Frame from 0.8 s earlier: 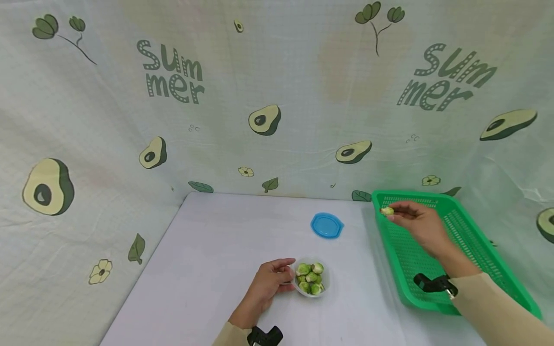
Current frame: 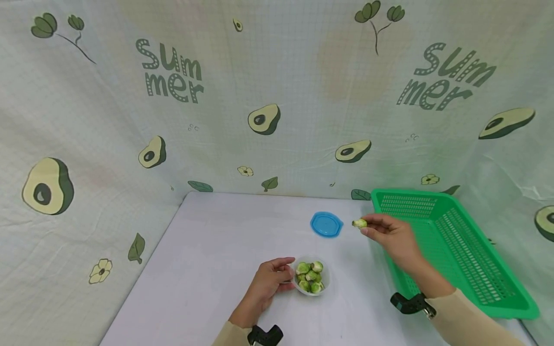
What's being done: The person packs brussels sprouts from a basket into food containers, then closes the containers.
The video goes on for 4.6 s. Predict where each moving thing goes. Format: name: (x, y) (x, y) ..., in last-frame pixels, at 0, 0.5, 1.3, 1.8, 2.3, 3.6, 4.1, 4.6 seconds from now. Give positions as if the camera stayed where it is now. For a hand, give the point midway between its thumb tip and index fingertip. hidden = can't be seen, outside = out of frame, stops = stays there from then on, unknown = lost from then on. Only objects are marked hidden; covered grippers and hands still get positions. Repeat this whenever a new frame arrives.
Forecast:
brussels sprout: (360, 223) (343, 240) (315, 271) (303, 275) (303, 276) (301, 277) (308, 277) (308, 276)
right hand: (366, 227) (348, 246) (317, 276) (305, 280) (306, 282) (302, 281) (311, 269) (320, 260)

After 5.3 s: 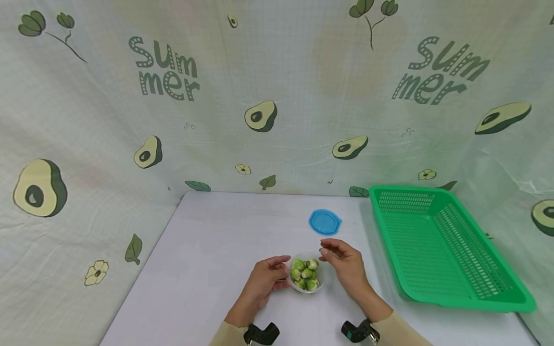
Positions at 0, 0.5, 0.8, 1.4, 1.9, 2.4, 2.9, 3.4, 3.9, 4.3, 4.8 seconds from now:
left hand: (291, 267) (292, 268) (292, 268) (292, 268) (291, 267) (283, 248) (280, 228) (288, 217) (297, 212) (303, 212) (307, 214)
right hand: (324, 249) (325, 248) (324, 248) (324, 249) (327, 247) (333, 239) (344, 233) (351, 232) (351, 226) (350, 225) (345, 225)

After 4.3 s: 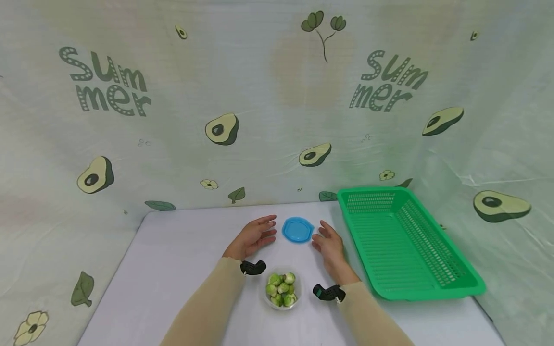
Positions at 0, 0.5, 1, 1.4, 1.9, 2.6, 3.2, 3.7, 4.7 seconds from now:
blue plastic lid: (298, 230) (296, 230) (290, 235) (286, 245) (284, 247) (280, 245) (279, 250) (279, 267) (282, 286)
left hand: (274, 223) (278, 224) (271, 232) (269, 242) (272, 244) (267, 240) (264, 246) (263, 263) (265, 280)
right hand: (321, 231) (316, 231) (309, 234) (307, 238) (301, 243) (298, 240) (297, 244) (298, 259) (300, 276)

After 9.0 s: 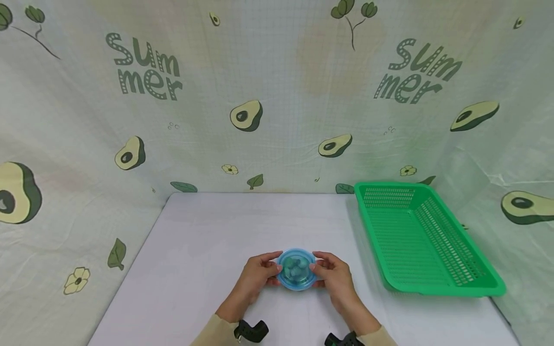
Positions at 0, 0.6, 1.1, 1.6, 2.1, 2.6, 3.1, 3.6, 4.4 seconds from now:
blue plastic lid: (297, 268) (297, 268) (297, 268) (297, 268) (296, 269) (297, 270) (295, 269) (293, 265) (287, 252)
clear round container of brussels sprouts: (297, 272) (297, 272) (297, 272) (297, 272) (296, 273) (297, 273) (295, 272) (293, 269) (287, 256)
left hand: (283, 264) (284, 264) (284, 263) (284, 263) (284, 262) (284, 262) (284, 267) (281, 262) (275, 249)
right hand: (314, 264) (312, 262) (313, 262) (312, 262) (312, 265) (313, 266) (309, 265) (308, 259) (303, 246)

